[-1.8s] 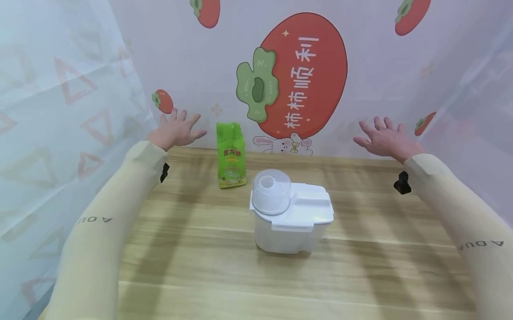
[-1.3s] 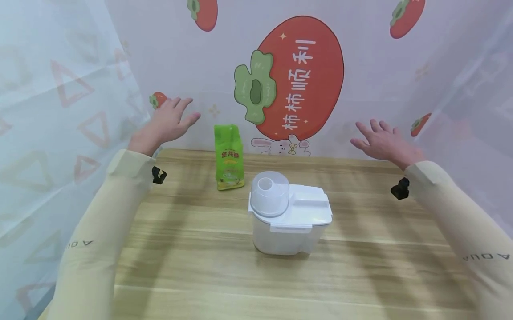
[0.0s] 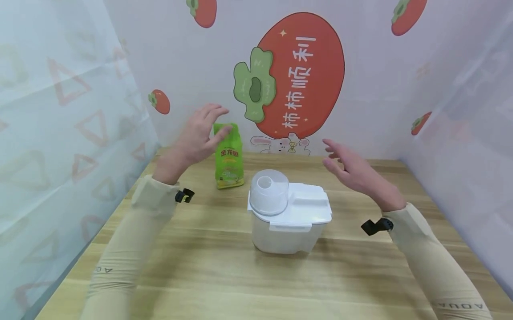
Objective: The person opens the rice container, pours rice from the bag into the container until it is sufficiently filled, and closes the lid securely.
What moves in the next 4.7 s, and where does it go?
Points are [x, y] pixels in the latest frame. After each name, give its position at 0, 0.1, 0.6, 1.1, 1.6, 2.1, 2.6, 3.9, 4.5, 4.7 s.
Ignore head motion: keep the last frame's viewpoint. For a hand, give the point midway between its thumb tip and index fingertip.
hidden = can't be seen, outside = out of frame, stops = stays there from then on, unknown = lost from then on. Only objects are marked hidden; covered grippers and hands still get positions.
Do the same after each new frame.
clear plastic rice container: [285, 235] [285, 235] [285, 235] [285, 235] [287, 235] [287, 225] [286, 221] [285, 221] [286, 216] [285, 216]
white lid with measuring cup: [288, 201] [288, 201] [288, 201] [288, 201] [290, 201] [291, 192] [290, 189] [289, 189] [291, 183] [292, 184]
left hand: [230, 119] [238, 125] [274, 161] [283, 182] [286, 193] [284, 182] [283, 177] [277, 173] stops
right hand: [324, 152] [320, 156] [311, 175] [308, 189] [308, 194] [308, 187] [313, 186] [311, 217] [314, 207] [314, 207]

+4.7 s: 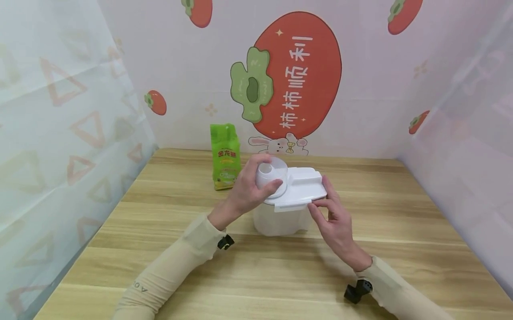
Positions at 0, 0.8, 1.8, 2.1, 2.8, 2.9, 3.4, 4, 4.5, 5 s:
white lid with measuring cup: [289, 184] [288, 184] [288, 183] [288, 183] [286, 185] [286, 185] [286, 187] [284, 185] [283, 181] [279, 179]
left hand: [277, 172] [275, 171] [275, 171] [276, 171] [273, 171] [272, 170] [270, 172] [265, 166] [262, 158] [260, 155]
right hand: [312, 207] [312, 206] [311, 205] [311, 207] [325, 202] [327, 200] [326, 181] [322, 185] [319, 188] [311, 195]

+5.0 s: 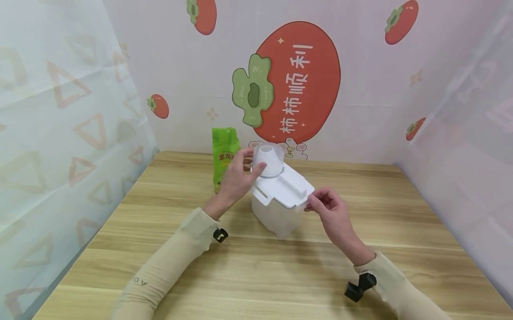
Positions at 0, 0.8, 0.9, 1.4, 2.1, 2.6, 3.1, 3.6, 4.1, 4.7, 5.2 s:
left hand: [261, 158] [263, 163] [263, 163] [264, 163] [263, 163] [260, 171] [265, 184] [273, 183] [279, 188] stops
right hand: [311, 198] [307, 202] [307, 202] [307, 203] [308, 202] [308, 196] [306, 195] [304, 199] [299, 205] [308, 196] [311, 187]

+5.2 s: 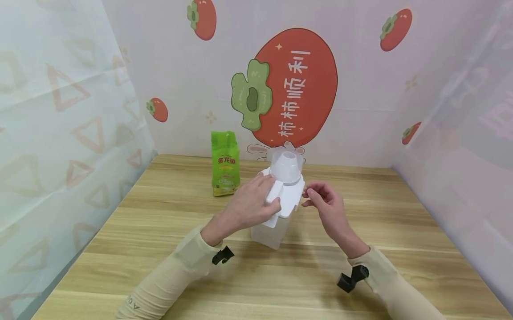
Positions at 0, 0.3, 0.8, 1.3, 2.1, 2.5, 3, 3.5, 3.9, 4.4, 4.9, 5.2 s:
left hand: [278, 191] [276, 189] [275, 188] [276, 187] [277, 187] [277, 186] [276, 188] [268, 190] [265, 189] [263, 186] [260, 179] [250, 173]
right hand: [309, 190] [307, 187] [305, 189] [308, 190] [309, 191] [308, 192] [307, 193] [305, 201] [306, 204] [314, 198] [308, 190] [307, 193]

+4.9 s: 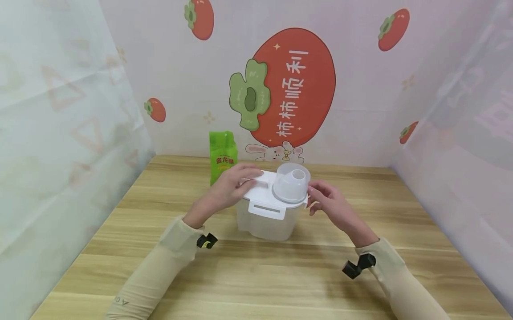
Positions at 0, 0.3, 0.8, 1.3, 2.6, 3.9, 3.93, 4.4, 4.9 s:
clear plastic rice container: [268, 221] [267, 222] [267, 221] [267, 222] [275, 225] [277, 221] [277, 221] [279, 217] [280, 215]
white lid with measuring cup: [275, 189] [272, 190] [272, 189] [273, 190] [282, 193] [288, 187] [289, 187] [304, 180] [325, 177]
left hand: [259, 179] [249, 173] [242, 181] [250, 194] [262, 204] [264, 202] [263, 202] [261, 206] [260, 206]
right hand: [307, 190] [306, 192] [307, 193] [307, 194] [315, 172] [311, 174] [312, 174] [329, 167] [348, 166]

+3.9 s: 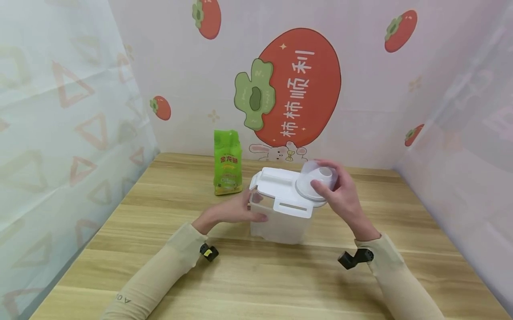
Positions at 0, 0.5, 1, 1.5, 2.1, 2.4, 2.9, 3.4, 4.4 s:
white lid with measuring cup: [293, 187] [309, 180] [329, 178] [338, 180] [345, 190] [345, 191] [350, 193] stops
right hand: [316, 174] [334, 167] [353, 166] [358, 170] [359, 178] [360, 179] [364, 183] [364, 190] [356, 189]

